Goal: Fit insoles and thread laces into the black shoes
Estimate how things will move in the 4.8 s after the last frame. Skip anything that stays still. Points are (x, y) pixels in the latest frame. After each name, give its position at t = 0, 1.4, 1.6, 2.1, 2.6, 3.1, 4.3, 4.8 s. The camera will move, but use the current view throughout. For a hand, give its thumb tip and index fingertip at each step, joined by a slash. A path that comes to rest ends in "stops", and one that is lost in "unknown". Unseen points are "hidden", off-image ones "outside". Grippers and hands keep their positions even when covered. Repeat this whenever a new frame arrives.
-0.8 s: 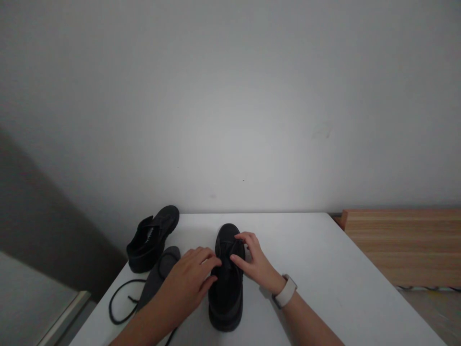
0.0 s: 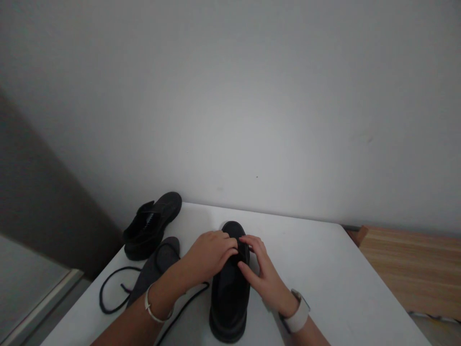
black shoe: (230, 284) (230, 268) (230, 267) (227, 264) (227, 263) (227, 264) (231, 280) (225, 277)
left hand: (235, 249)/(236, 255) (226, 226)/(232, 235) (226, 226)/(231, 235) (226, 226)/(231, 235) (226, 226)/(230, 236) (226, 226)/(231, 235) (231, 229)/(234, 236) (230, 300)/(229, 257)
right hand: (242, 261)/(240, 240) (236, 278)/(227, 274) (226, 298)/(224, 315) (231, 307)/(235, 311) (233, 306)/(232, 304) (242, 282)/(231, 283) unknown

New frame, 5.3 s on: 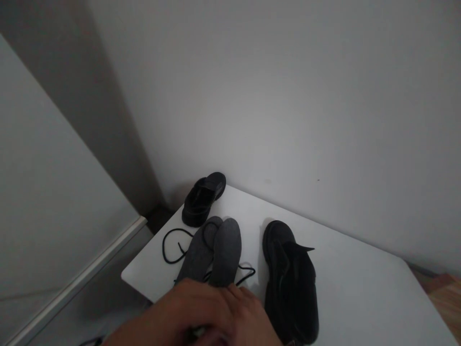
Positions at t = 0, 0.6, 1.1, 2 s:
black shoe: (290, 281) (286, 280) (251, 222) (235, 213)
gray insole: (225, 261) (216, 281) (220, 272) (220, 272)
right hand: (203, 325)/(207, 308) (277, 331)/(284, 323) (237, 240)/(244, 246) (246, 255)/(245, 236)

